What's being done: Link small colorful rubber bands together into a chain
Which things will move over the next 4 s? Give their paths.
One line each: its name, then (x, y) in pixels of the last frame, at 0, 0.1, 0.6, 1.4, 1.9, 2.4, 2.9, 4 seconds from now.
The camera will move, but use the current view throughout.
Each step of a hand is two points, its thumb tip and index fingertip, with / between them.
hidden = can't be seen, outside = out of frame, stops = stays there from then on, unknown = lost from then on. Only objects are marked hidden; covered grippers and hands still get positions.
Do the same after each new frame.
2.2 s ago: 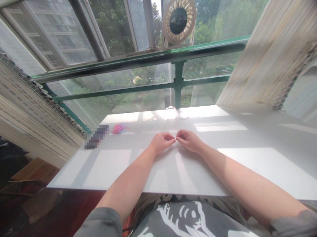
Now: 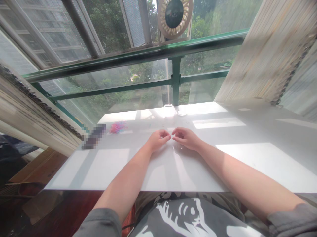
left hand: (170, 137)/(170, 138) (171, 138)/(170, 139) (170, 138)/(170, 138) (165, 135)/(165, 135) (134, 128)/(134, 128) (145, 126)/(145, 126) (146, 128)/(147, 127) (127, 137)/(124, 136)

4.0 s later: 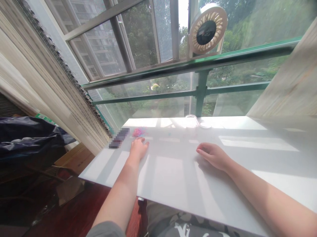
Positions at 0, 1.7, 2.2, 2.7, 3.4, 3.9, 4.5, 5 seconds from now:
rubber band chain: (197, 151) (197, 152) (196, 151) (196, 151) (196, 151) (196, 151) (199, 144) (200, 145)
small pink rubber band: hidden hidden hidden hidden (138, 127) (183, 133) (198, 140) hidden
left hand: (147, 142)/(144, 140) (139, 130)/(140, 125) (137, 133)/(138, 130) unknown
right hand: (199, 151)/(200, 155) (199, 151)/(199, 155) (199, 151)/(199, 155) (199, 151)/(200, 155) (199, 150)/(199, 154) (199, 150)/(199, 153) (201, 144)/(202, 144) (202, 145)/(201, 145)

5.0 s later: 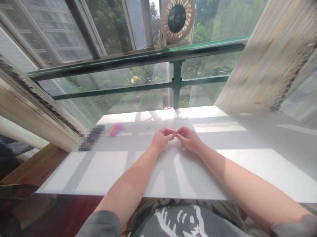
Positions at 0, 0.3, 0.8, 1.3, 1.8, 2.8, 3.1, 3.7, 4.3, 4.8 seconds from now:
left hand: (176, 135)/(175, 133) (175, 137)/(174, 134) (173, 137)/(174, 134) (173, 137)/(174, 136) (174, 139)/(174, 140) (171, 137)/(171, 139) (172, 138)/(171, 140) (171, 138)/(171, 139) (163, 131)/(164, 132) (162, 129)/(161, 131)

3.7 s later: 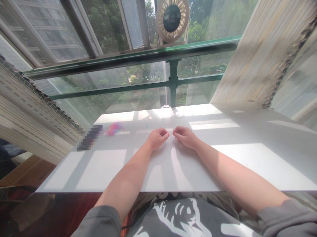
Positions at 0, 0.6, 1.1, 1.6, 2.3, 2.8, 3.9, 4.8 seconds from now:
left hand: (168, 135)/(168, 137) (161, 129)/(161, 130) (160, 127)/(158, 129) (159, 130)/(159, 131) (166, 138)/(163, 141) (152, 140)/(152, 142) (133, 134)/(127, 132) (137, 132)/(134, 128)
right hand: (175, 135)/(175, 136) (175, 135)/(174, 135) (174, 135)/(174, 136) (174, 135)/(174, 136) (174, 136)/(178, 140) stops

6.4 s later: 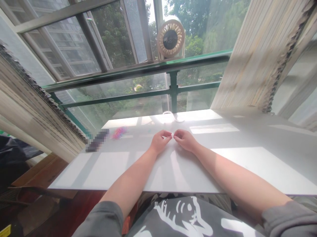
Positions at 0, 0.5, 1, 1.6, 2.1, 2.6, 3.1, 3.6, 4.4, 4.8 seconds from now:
left hand: (172, 137)/(171, 135) (171, 137)/(172, 135) (172, 140)/(173, 138) (171, 138)/(171, 136) (170, 138)/(170, 136) (163, 135)/(163, 134) (165, 135)/(164, 135) (169, 139)/(170, 138) stops
right hand: (176, 137)/(175, 138) (176, 137)/(175, 138) (176, 138)/(175, 139) (176, 138)/(175, 139) (176, 137)/(175, 139) (181, 135)/(180, 136) (179, 135)/(178, 136) (177, 137)/(175, 138) (175, 130)/(175, 131) (176, 131)/(176, 130)

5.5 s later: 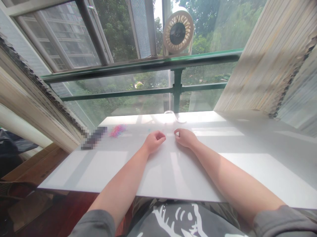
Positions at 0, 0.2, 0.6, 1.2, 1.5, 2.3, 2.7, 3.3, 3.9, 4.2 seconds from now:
left hand: (165, 139)/(165, 138) (165, 139)/(165, 138) (167, 139)/(167, 134) (173, 136)/(173, 129) (171, 135)/(173, 129) (171, 137)/(175, 137) stops
right hand: (178, 137)/(175, 134) (179, 137)/(175, 132) (178, 137)/(176, 133) (177, 136)/(175, 132) (178, 136)/(176, 132) (178, 136)/(175, 130) (177, 136)/(175, 132) (178, 136)/(177, 129) (175, 130)/(176, 130) (176, 131)/(176, 132)

